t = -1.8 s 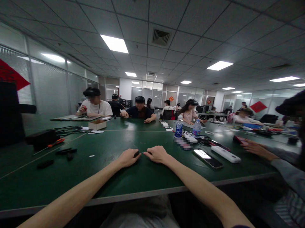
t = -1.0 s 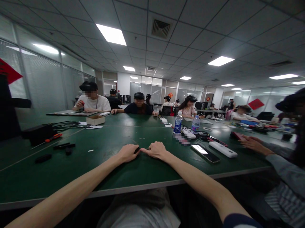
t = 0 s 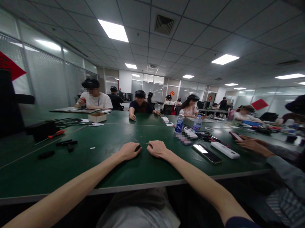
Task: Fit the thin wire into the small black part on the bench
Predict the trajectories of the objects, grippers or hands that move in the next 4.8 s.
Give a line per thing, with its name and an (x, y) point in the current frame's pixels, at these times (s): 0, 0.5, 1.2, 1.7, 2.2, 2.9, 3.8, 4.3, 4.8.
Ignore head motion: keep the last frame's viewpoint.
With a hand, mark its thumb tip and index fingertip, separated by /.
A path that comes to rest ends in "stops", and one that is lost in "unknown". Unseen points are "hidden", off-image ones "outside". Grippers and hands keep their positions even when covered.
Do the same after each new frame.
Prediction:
right hand: (149, 146)/(151, 148) (151, 146)/(145, 139) (148, 148)/(147, 148) (148, 150)/(146, 149) (146, 151)/(148, 150) stops

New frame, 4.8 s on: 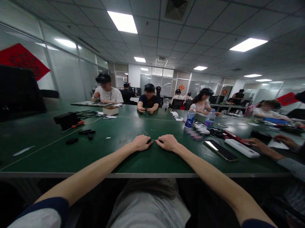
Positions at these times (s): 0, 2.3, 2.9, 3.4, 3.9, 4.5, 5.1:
small black plastic part: (149, 141) (150, 141) (150, 141) (150, 141) (148, 137) (148, 136) (144, 132)
left hand: (153, 142)/(149, 143) (154, 143)/(153, 142) (154, 143)/(153, 143) (154, 141)/(152, 141) (152, 137)/(150, 138) (153, 137)/(150, 140) (150, 131)/(149, 134)

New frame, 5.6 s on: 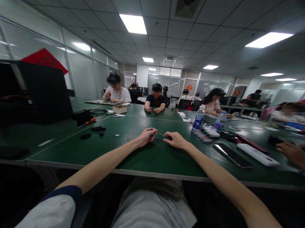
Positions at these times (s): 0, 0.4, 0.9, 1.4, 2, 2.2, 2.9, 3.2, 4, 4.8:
small black plastic part: (151, 130) (151, 131) (152, 132) (151, 132) (152, 132) (152, 133) (154, 134) (155, 135) stops
left hand: (156, 130)/(157, 132) (157, 133)/(157, 133) (157, 132)/(157, 133) (157, 132)/(157, 133) (158, 133)/(157, 133) (158, 133)/(157, 133) (160, 137)/(159, 137) (160, 138)/(157, 138) stops

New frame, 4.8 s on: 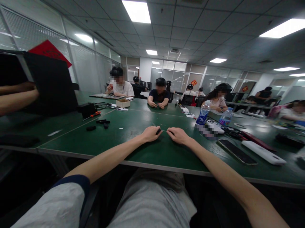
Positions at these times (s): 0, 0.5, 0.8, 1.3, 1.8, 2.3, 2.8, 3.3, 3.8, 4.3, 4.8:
right hand: (168, 133)/(168, 134) (166, 135)/(168, 135) (166, 135)/(168, 137) (169, 130)/(170, 133) (163, 135)/(164, 134) (166, 135)/(164, 134) (166, 134)/(165, 134) (165, 134)/(165, 134) (164, 135)/(164, 132) (164, 136)/(161, 130) (164, 134)/(162, 130)

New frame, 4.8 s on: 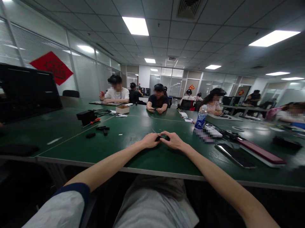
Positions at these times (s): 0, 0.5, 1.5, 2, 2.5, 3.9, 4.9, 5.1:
green-handled screwdriver: (165, 137) (167, 137) (168, 137) (168, 138) (169, 140) (172, 136) (168, 139) (167, 141)
right hand: (162, 140)/(161, 135) (164, 137)/(163, 139) (164, 139)/(168, 141) (164, 140)/(169, 142) (164, 141)/(169, 142) (167, 136)/(171, 140) (164, 140)/(167, 142) (162, 141)/(166, 143)

